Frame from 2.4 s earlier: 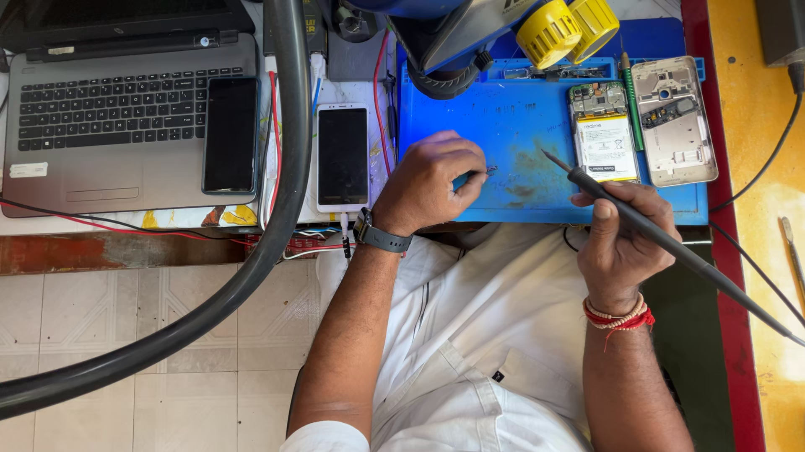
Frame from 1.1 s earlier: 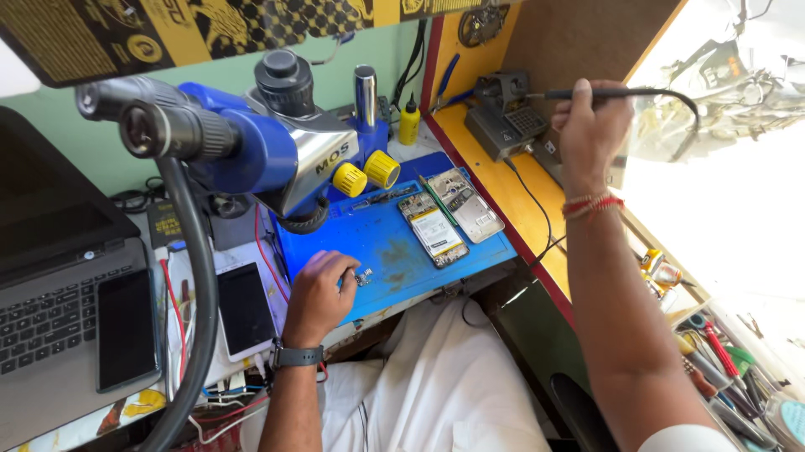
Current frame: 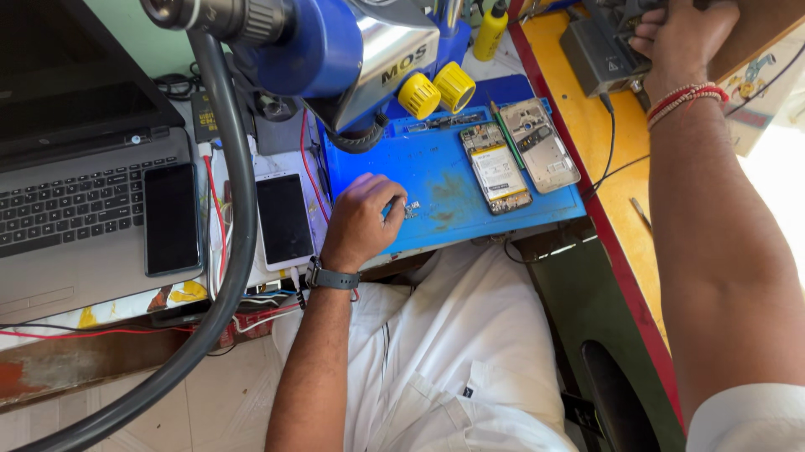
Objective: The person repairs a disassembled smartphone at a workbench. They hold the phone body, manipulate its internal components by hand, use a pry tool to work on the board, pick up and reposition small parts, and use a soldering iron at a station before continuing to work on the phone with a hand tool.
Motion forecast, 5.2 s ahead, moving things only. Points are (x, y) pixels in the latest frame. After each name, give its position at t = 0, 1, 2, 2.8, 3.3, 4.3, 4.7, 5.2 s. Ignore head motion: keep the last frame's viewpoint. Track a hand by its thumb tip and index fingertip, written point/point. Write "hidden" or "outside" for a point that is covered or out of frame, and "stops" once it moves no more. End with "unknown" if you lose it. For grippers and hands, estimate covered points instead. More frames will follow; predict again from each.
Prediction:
small circuit board: (409, 208) (416, 220) (428, 293) (415, 303) (394, 324) (429, 194) stops
left hand: (401, 200)/(399, 198) (405, 219)/(406, 201) (415, 305)/(421, 300) (396, 319)/(383, 304) (389, 327)/(391, 330) (305, 210)/(268, 212) (317, 212)/(255, 196) (321, 213)/(245, 192)
right hand: outside (461, 316)/(469, 323) (432, 287)/(434, 276) (433, 301)/(429, 286) (401, 338)/(396, 315) (449, 248)/(453, 235) (461, 312)/(461, 297) (459, 313)/(458, 295)

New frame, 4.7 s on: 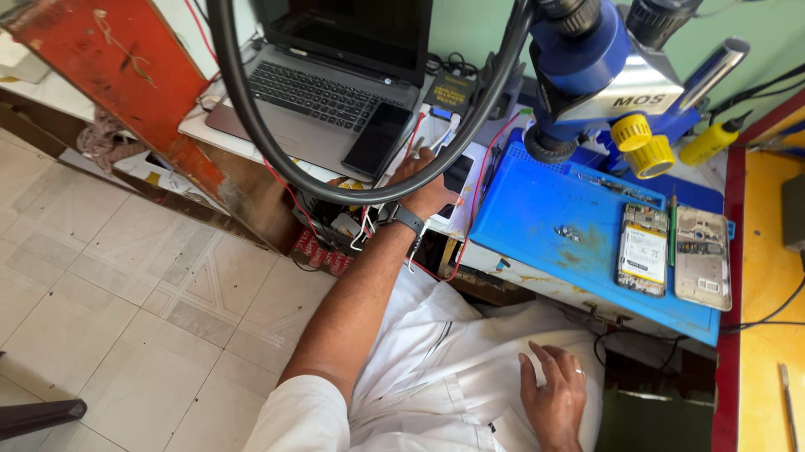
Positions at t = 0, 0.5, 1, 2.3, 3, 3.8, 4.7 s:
white smartphone with exposed black battery: (453, 180) (452, 179) (450, 186) (405, 235) (386, 246) (390, 256) (392, 258)
white charging cable: (415, 251) (415, 251) hidden (431, 285) (452, 290) (466, 319) (482, 328)
left hand: (463, 199)/(429, 160) (467, 201)/(426, 153) (458, 179)/(438, 167) (399, 207)/(425, 199) (393, 229)/(421, 232) (394, 240)/(430, 249) (396, 239)/(435, 241)
right hand: (523, 356)/(532, 343) (521, 355)/(530, 340) (511, 354)/(518, 340) (438, 299)/(448, 280) (436, 294)/(440, 289) (444, 308)/(455, 301) (456, 313)/(466, 315)

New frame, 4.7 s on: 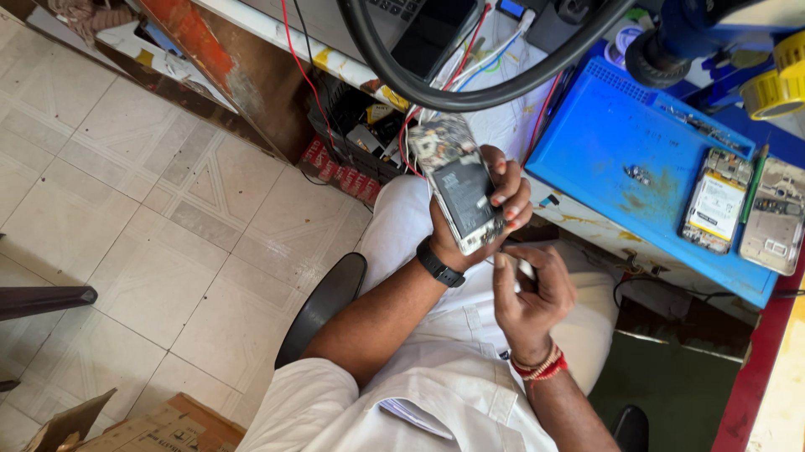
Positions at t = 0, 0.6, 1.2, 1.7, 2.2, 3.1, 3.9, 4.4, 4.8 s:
white smartphone with exposed black battery: (457, 183) (489, 250) (488, 245) (498, 245) (495, 251) (506, 267) (509, 272) stops
white charging cable: (521, 266) (524, 273) (547, 319) (525, 328) (526, 328) (529, 307) (536, 306) (530, 321) (542, 320)
left hand: (451, 161)/(497, 168) (451, 209)/(548, 217) (460, 199)/(538, 208) (469, 202)/(534, 209) (502, 258)/(522, 235) (510, 279)/(529, 250) (511, 284)/(527, 256) (512, 286)/(528, 261) (514, 288)/(529, 265)
right hand: (501, 249)/(513, 252) (507, 248)/(519, 226) (510, 276)/(534, 268) (506, 297)/(505, 283) (504, 293)/(510, 277) (528, 273)/(528, 247) (529, 267)/(533, 248) (528, 286)/(531, 259) (540, 273)/(543, 258)

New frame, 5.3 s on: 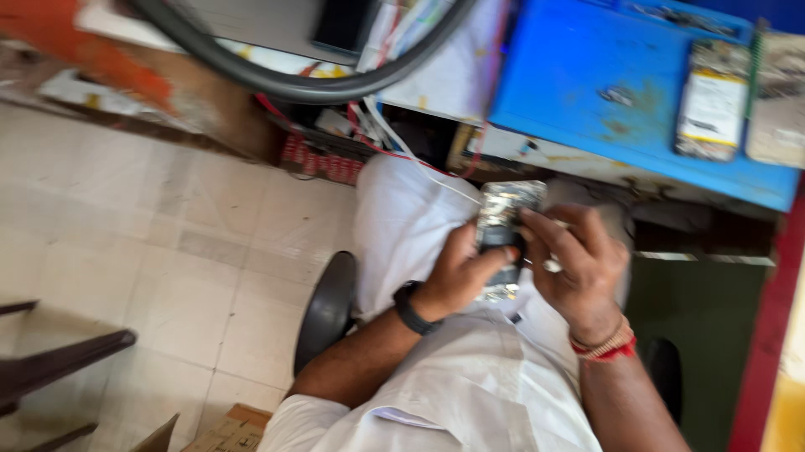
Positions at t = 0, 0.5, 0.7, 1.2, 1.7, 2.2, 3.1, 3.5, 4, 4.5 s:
white smartphone with exposed black battery: (504, 239) (521, 226) (525, 224) (502, 246) (501, 243) (499, 229) (514, 233) (550, 244) (553, 251) (541, 259)
white charging cable: (552, 265) (567, 250) (584, 239) (570, 245) (574, 242) (582, 229) (608, 239) (644, 256) (644, 264) (640, 274)
left hand: (511, 253)/(518, 229) (527, 241)/(530, 216) (529, 239)/(532, 211) (507, 258)/(517, 236) (508, 249)/(520, 222) (508, 237)/(517, 209) (523, 245)/(532, 220) (556, 245)/(569, 225) (559, 254)/(568, 240) (549, 253)/(560, 237)
right hand: (534, 228)/(531, 213) (537, 216)/(540, 204) (539, 216)/(550, 206) (522, 238)/(528, 230) (528, 227)/(533, 216) (548, 217)/(554, 211) (561, 225)/(570, 220) (577, 236)/(584, 231) (575, 242)/(585, 237) (573, 251)/(588, 250)

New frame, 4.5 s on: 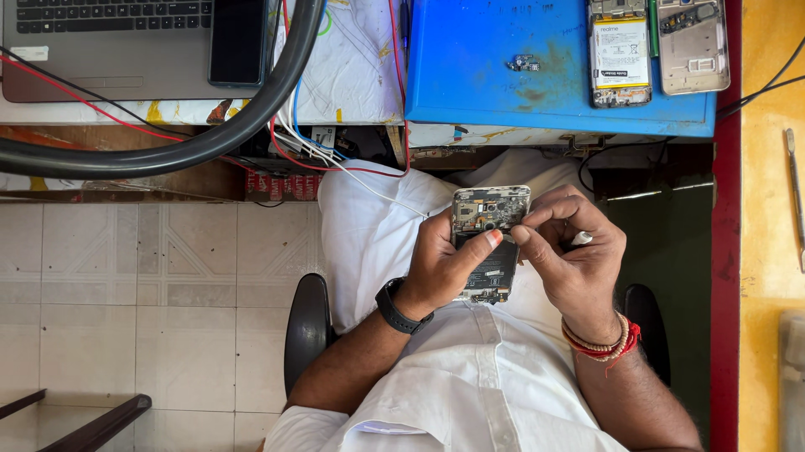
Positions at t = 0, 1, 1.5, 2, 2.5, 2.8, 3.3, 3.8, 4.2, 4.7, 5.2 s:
small circuit board: (523, 63) (523, 63) (523, 63) (523, 63) (523, 63) (523, 63) (523, 72) (575, 54) (620, 39) stops
white smartphone with exposed black battery: (488, 244) (484, 245) (489, 242) (488, 243) (470, 224) (437, 182) (422, 158) (447, 111) (448, 106) (458, 123) (489, 78)
white charging cable: (581, 237) (567, 237) (569, 229) (562, 214) (542, 183) (536, 89) (533, 77) (610, 76) (516, 170) (531, 170) (559, 111)
left hand: (494, 235)/(502, 216) (488, 229)/(496, 213) (495, 236)/(498, 212) (495, 237)/(499, 210) (482, 211)/(484, 183) (438, 172)/(439, 134) (420, 160)/(419, 109) (447, 115)/(439, 59) (443, 112)/(431, 61) (420, 133)/(442, 90) (444, 134)/(450, 125)
right hand: (516, 229)/(528, 225) (504, 227)/(521, 210) (506, 222)/(520, 211) (504, 221)/(515, 214) (497, 184)/(507, 173) (528, 83)/(536, 61) (525, 76)/(538, 69) (589, 70)/(607, 59) (465, 173)/(510, 110) (484, 177)/(525, 94) (517, 120)/(561, 36)

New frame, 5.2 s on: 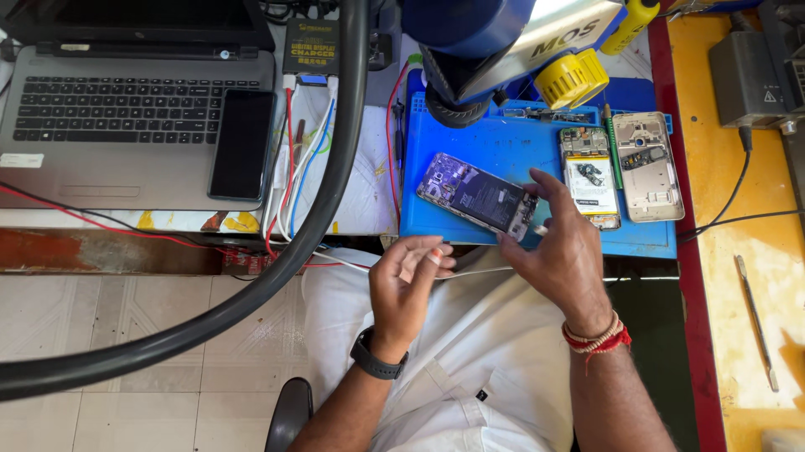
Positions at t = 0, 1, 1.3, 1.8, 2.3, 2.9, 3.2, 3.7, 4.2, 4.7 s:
white smartphone with exposed black battery: (477, 197) (473, 176) (474, 177) (472, 178) (473, 179) (473, 187) (463, 186) (507, 306) (497, 405) (492, 408)
white charging cable: (541, 231) (567, 225) (574, 215) (550, 198) (558, 198) (536, 309) (552, 319) (529, 311) (502, 303) (502, 303)
left hand: (436, 249)/(441, 237) (522, 228)/(514, 202) (530, 209)/(519, 195) (525, 207)/(515, 195) (528, 220)/(525, 195) (464, 219)/(491, 161) (459, 213)/(480, 158) (511, 343)/(497, 281) (474, 364)/(485, 350) (484, 388)/(484, 362)
right hand: (503, 235)/(539, 169) (553, 201)/(557, 186) (552, 197)/(554, 186) (532, 190)/(534, 182) (543, 186)/(544, 179) (508, 293)/(525, 286) (529, 307)/(561, 284) (561, 290)/(543, 279) (519, 355)/(509, 351) (498, 358)/(496, 353)

